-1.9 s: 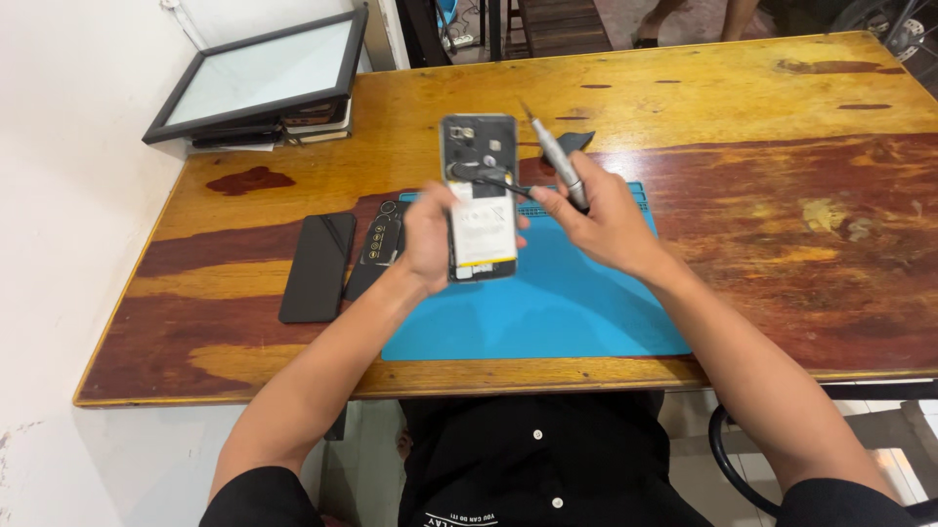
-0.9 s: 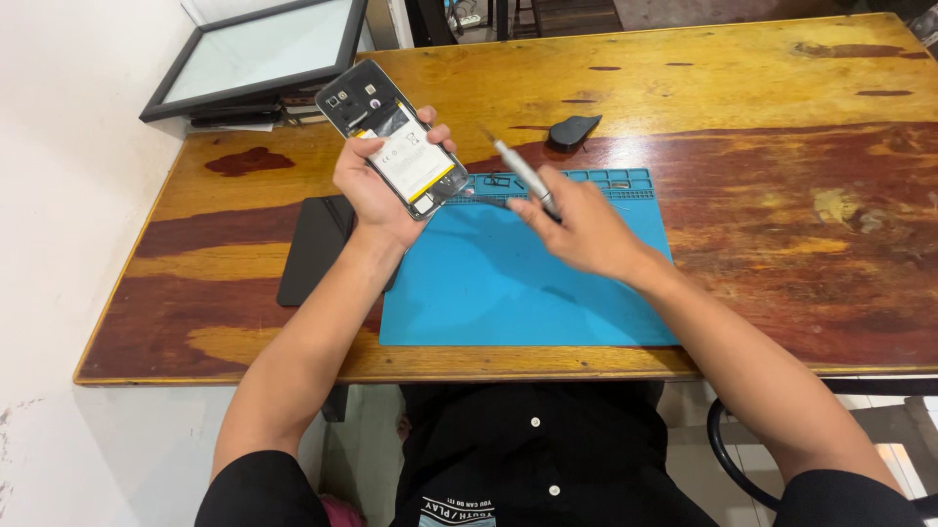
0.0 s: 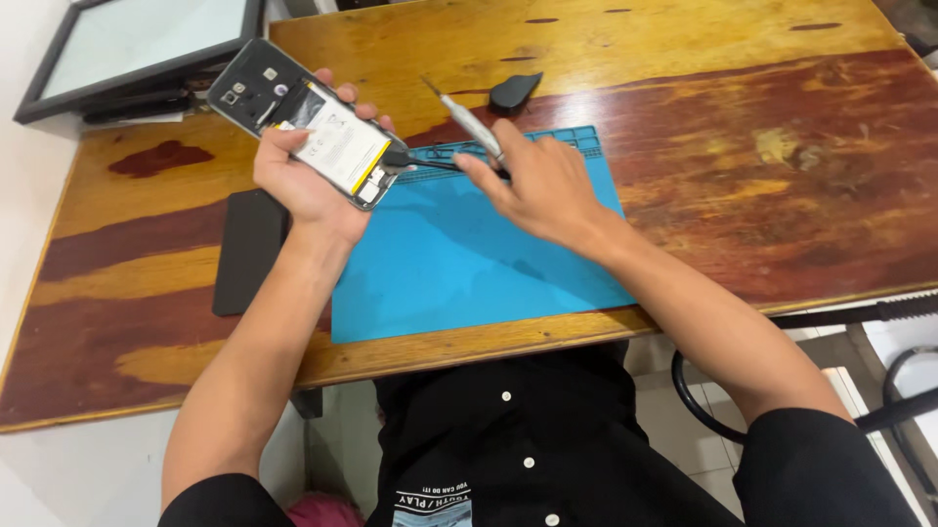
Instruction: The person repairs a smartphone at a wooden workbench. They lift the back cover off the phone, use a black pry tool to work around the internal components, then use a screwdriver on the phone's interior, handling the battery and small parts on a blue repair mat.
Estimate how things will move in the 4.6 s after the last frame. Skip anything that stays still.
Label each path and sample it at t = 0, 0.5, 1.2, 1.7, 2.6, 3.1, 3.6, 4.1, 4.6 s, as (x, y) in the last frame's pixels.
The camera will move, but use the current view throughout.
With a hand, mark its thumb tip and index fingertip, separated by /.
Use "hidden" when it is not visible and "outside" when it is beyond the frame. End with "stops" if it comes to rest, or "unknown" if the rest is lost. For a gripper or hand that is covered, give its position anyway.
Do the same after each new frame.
opened smartphone with exposed battery: (309, 126) (310, 129) (315, 131) (309, 132) (313, 133) (313, 131) (315, 132) (325, 133) (336, 136)
black cleaning brush: (447, 167) (444, 161) (421, 196) (440, 166) (427, 185) (416, 205) (417, 203) (424, 207) (431, 205)
silver precision screwdriver: (471, 124) (469, 122) (442, 158) (467, 131) (448, 154) (435, 175) (439, 172) (446, 170) (456, 159)
left hand: (298, 129)/(326, 75) (301, 129)/(326, 84) (303, 131)/(328, 88) (301, 130)/(326, 84) (304, 131)/(329, 85) (305, 130)/(331, 87) (304, 131)/(333, 84) (315, 134)/(344, 90) (325, 136)/(353, 92)
right hand: (460, 166)/(498, 156) (460, 165)/(502, 154) (437, 204)/(477, 184) (455, 175)/(499, 167) (440, 197)/(479, 179) (435, 216)/(473, 200) (436, 213)/(474, 200) (441, 215)/(485, 201) (449, 215)/(497, 194)

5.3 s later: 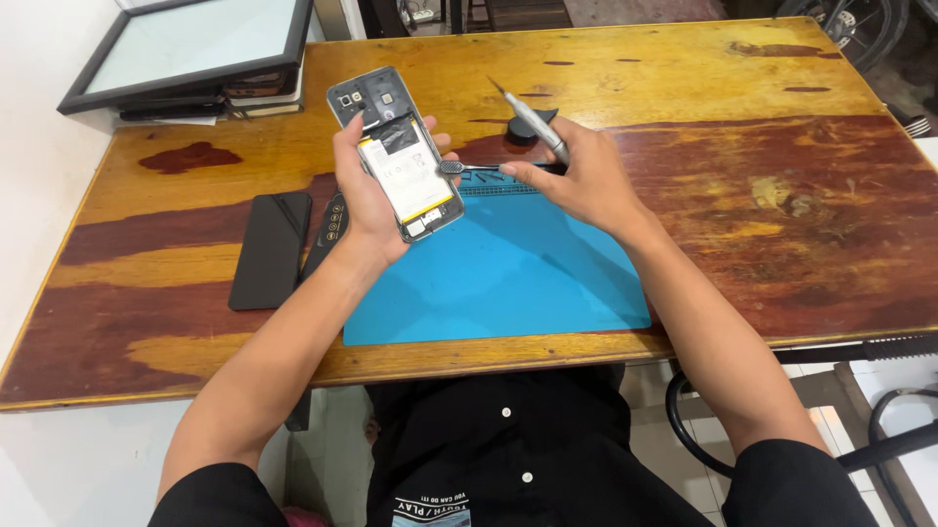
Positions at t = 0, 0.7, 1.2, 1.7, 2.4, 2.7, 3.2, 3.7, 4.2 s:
opened smartphone with exposed battery: (396, 154) (441, 172) (463, 191) (466, 189) (460, 193) (447, 180) (366, 139) (356, 137) (442, 167)
black cleaning brush: (498, 168) (504, 134) (479, 169) (490, 152) (509, 130) (513, 124) (454, 212) (450, 216) (498, 114)
silver precision screwdriver: (535, 123) (552, 102) (520, 131) (537, 118) (554, 104) (557, 100) (482, 178) (480, 183) (536, 114)
left hand: (352, 115)/(432, 117) (365, 115)/(484, 149) (377, 124)/(502, 171) (383, 124)/(511, 162) (392, 123)/(515, 167) (371, 117)/(498, 150) (290, 109)/(387, 80) (286, 111)/(376, 81) (429, 139)/(484, 153)
right hand: (507, 174)/(534, 149) (515, 143)/(561, 150) (492, 177)/(540, 174) (505, 159)/(549, 163) (522, 139)/(565, 156) (528, 133)/(570, 153) (469, 221)/(514, 212) (468, 225)/(514, 215) (486, 197)/(530, 164)

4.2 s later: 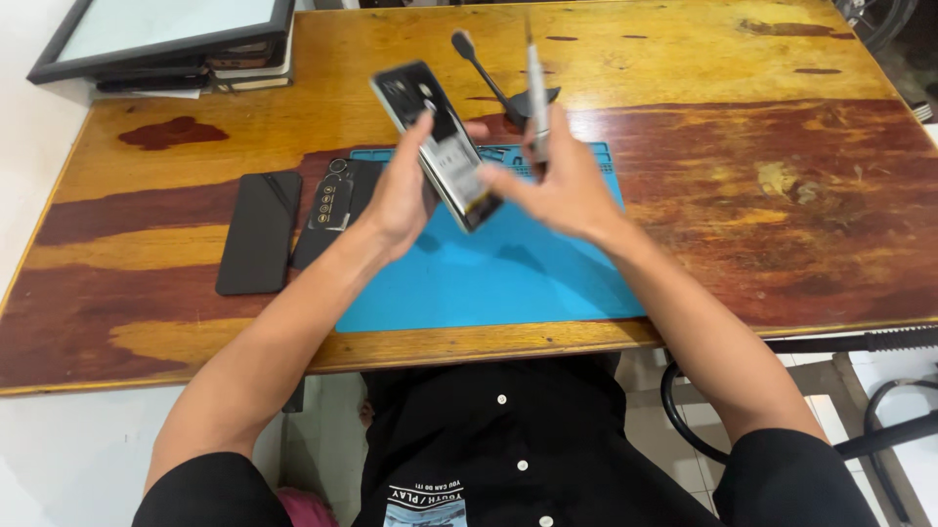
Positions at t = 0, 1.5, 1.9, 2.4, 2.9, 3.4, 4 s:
opened smartphone with exposed battery: (437, 146) (635, 186) (641, 195) (629, 200) stops
black cleaning brush: (497, 91) (620, 107) (625, 109) (624, 98) (570, 125) (506, 181) (492, 170)
silver precision screwdriver: (536, 91) (631, 77) (645, 82) (638, 70) (580, 89) (524, 143) (515, 120)
small black plate with gold symbols: (331, 199) (331, 199) (331, 199) (331, 199) (310, 210) (296, 204) (356, 232)
left hand: (424, 116)/(481, 132) (469, 145)/(494, 178) (455, 150)/(444, 151) (358, 169)/(301, 174) (363, 210)/(322, 173) (342, 181)/(323, 163) (412, 211)/(393, 211)
right hand: (484, 178)/(530, 145) (581, 156)/(648, 99) (593, 155)/(659, 108) (584, 138)/(659, 98) (550, 163)/(602, 129) (516, 180)/(546, 168) (503, 172)/(534, 149)

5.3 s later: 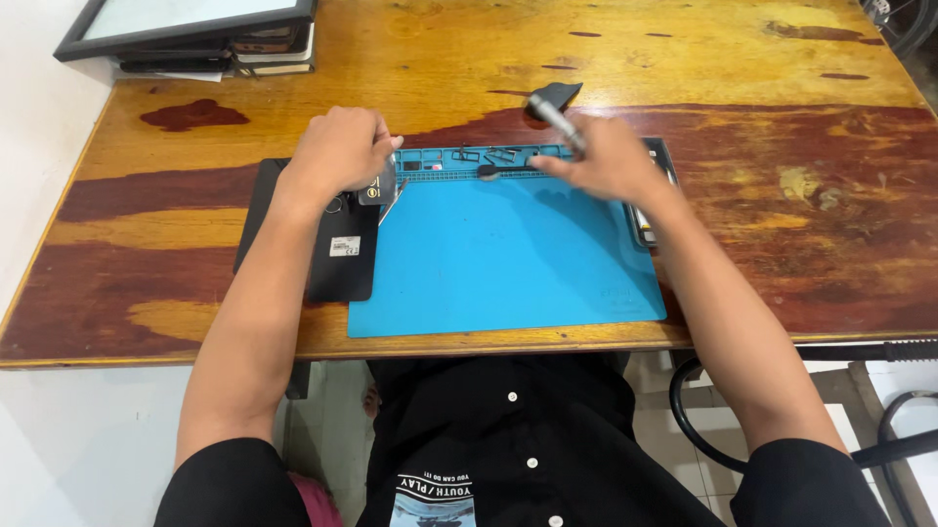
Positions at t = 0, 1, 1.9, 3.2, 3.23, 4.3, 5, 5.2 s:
black cleaning brush: (523, 170) (545, 199) (548, 209) (544, 212) (544, 212) (547, 211) (575, 193) (572, 195)
silver precision screwdriver: (555, 120) (559, 157) (501, 142) (484, 146) (484, 146) (485, 140) (445, 189) (439, 206)
small black plate with gold symbols: (375, 187) (394, 201) hidden (401, 205) (401, 205) (402, 211) (404, 196) (404, 196)
left hand: (406, 136)/(385, 151) (424, 176)/(407, 174) (443, 227)/(435, 196) (422, 205)/(401, 182) (422, 205)/(402, 182) (431, 211)/(410, 191) (366, 163)/(343, 170) (369, 163)/(341, 167)
right hand: (533, 166)/(571, 165) (550, 189)/(591, 186) (513, 175)/(514, 158) (504, 174)/(503, 161) (504, 174)/(503, 160) (497, 161)/(504, 155) (464, 220)/(473, 204) (461, 221)/(466, 209)

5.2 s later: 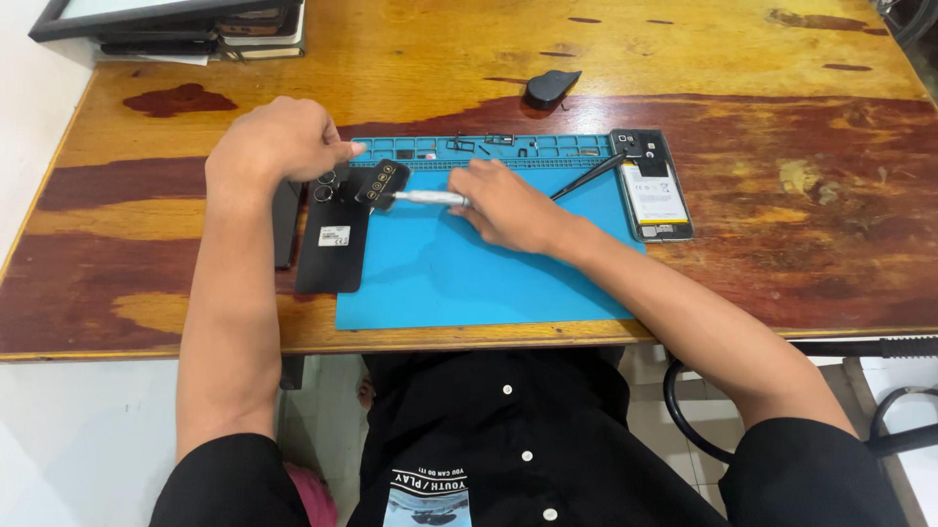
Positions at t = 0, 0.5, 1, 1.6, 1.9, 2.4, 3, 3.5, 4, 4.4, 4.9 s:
black cleaning brush: (569, 187) (601, 163) (556, 191) (560, 189) (560, 189) (576, 183) (508, 148) (508, 182) (506, 160) (497, 174) (498, 213)
silver precision screwdriver: (432, 198) (481, 144) (510, 131) (523, 125) (517, 155) (562, 140) (537, 109) (528, 135) (529, 114) (520, 122) (505, 161)
dark phone back cover with white sticker: (334, 231) (334, 231) (334, 231) (334, 239) (368, 217) (410, 211) (440, 213) (439, 215) (440, 210) (439, 200) (434, 195)
left hand: (359, 152)/(330, 156) (355, 151)/(325, 155) (369, 212)/(346, 152) (385, 180)/(370, 167) (404, 139)/(396, 144) (428, 121)/(419, 135) (449, 102)/(470, 138) (459, 120)/(480, 144) (453, 116)/(474, 140) (448, 102)/(471, 123) (438, 94)/(463, 120)
right hand: (455, 213)/(460, 201) (511, 173)/(515, 159) (527, 170)/(533, 150) (515, 153)/(551, 152) (516, 161)/(534, 156) (597, 187)/(594, 162) (529, 156)/(555, 142) (529, 183)/(552, 166) (522, 162)/(556, 150) (512, 178)/(549, 157) (513, 220)/(526, 194)

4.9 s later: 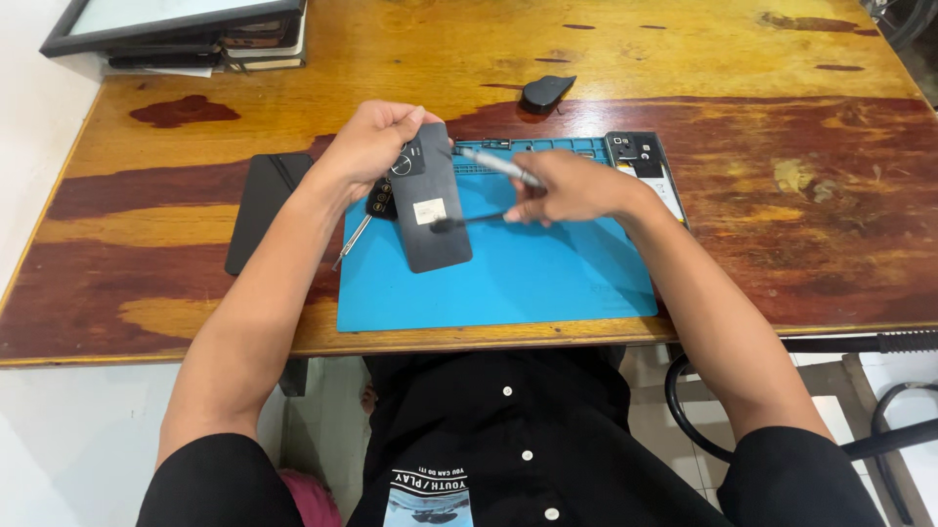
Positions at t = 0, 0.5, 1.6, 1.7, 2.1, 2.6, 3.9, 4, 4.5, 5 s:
black cleaning brush: (492, 217) (491, 226) (489, 222) (494, 198) (498, 203) (494, 227) (477, 213) (473, 220) (464, 201) (463, 196)
silver precision screwdriver: (498, 165) (499, 177) (500, 174) (506, 152) (516, 155) (500, 179) (484, 169) (483, 180) (476, 160) (487, 143)
dark phone back cover with white sticker: (428, 199) (429, 202) (431, 202) (430, 202) (429, 200) (430, 201) (441, 210) stops
left hand: (431, 100)/(456, 126) (434, 107)/(455, 128) (437, 110)/(457, 130) (436, 113)/(456, 132) (434, 111)/(454, 129) (436, 113)/(456, 129) (446, 126)/(467, 143) stops
right hand: (507, 223)/(520, 197) (507, 229)/(526, 207) (507, 224)/(533, 202) (504, 202)/(533, 186) (515, 206)/(544, 190) (509, 233)/(536, 209) (478, 205)/(508, 201) (475, 217)/(507, 207) (470, 206)/(507, 192) (473, 194)/(507, 180)

